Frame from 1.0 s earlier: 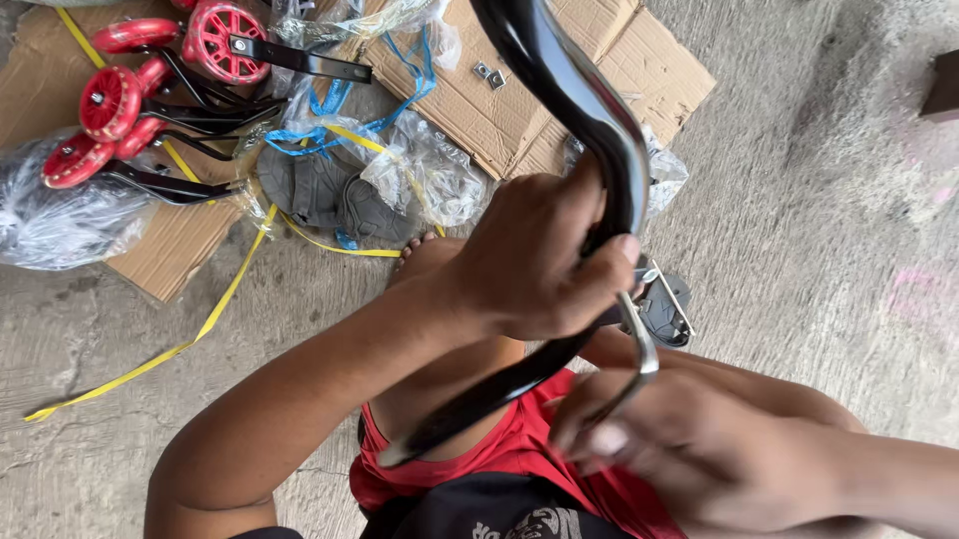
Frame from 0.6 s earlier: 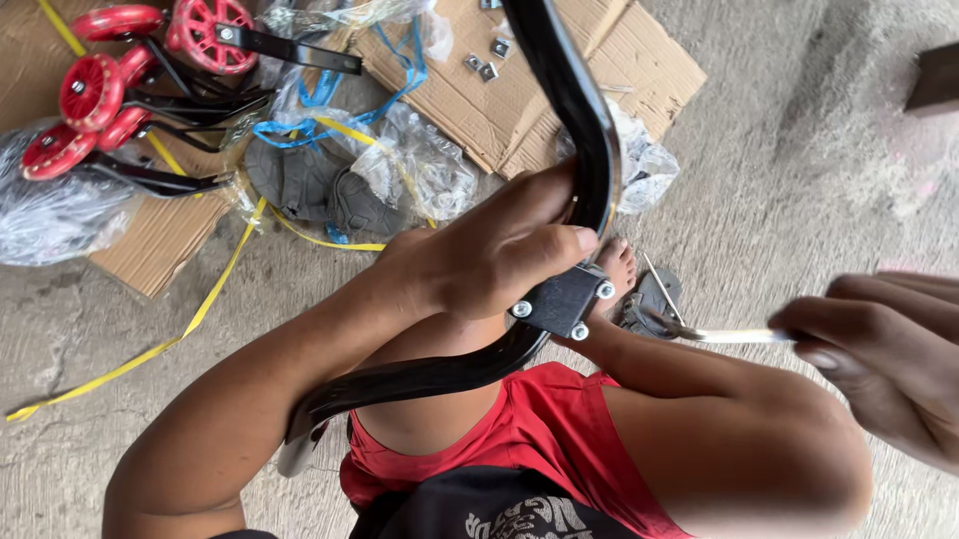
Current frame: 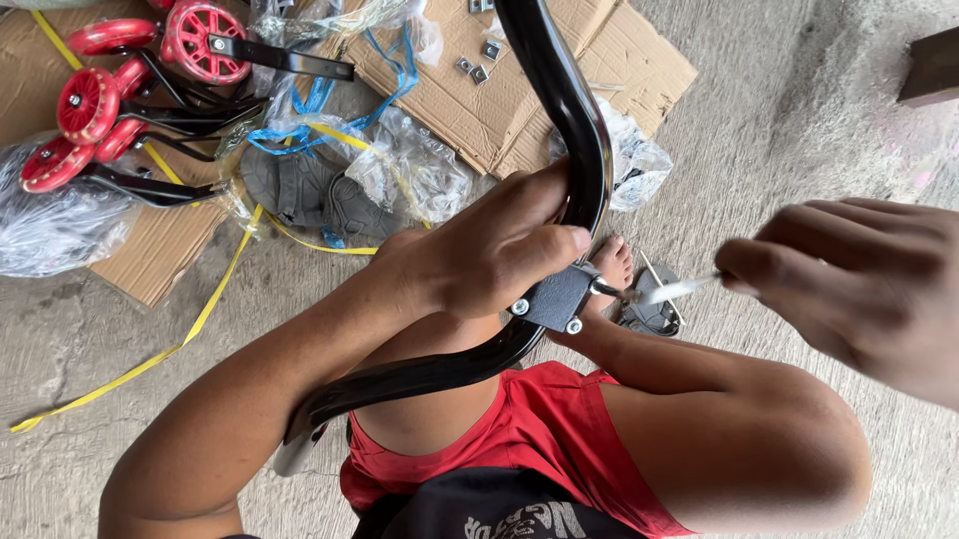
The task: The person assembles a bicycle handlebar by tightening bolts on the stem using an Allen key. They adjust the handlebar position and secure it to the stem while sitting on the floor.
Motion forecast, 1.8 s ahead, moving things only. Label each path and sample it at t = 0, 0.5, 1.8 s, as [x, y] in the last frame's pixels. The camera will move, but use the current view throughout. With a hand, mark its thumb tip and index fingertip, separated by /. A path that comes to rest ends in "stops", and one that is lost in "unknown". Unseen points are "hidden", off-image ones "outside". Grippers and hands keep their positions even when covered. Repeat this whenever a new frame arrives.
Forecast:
silver Allen key: [712, 280] [741, 280] [766, 353]
left hand: [583, 243]/[587, 228] [576, 225]/[571, 194] [587, 221]/[577, 194]
right hand: [738, 305]/[720, 264] [730, 310]/[736, 282] [732, 362]/[735, 322]

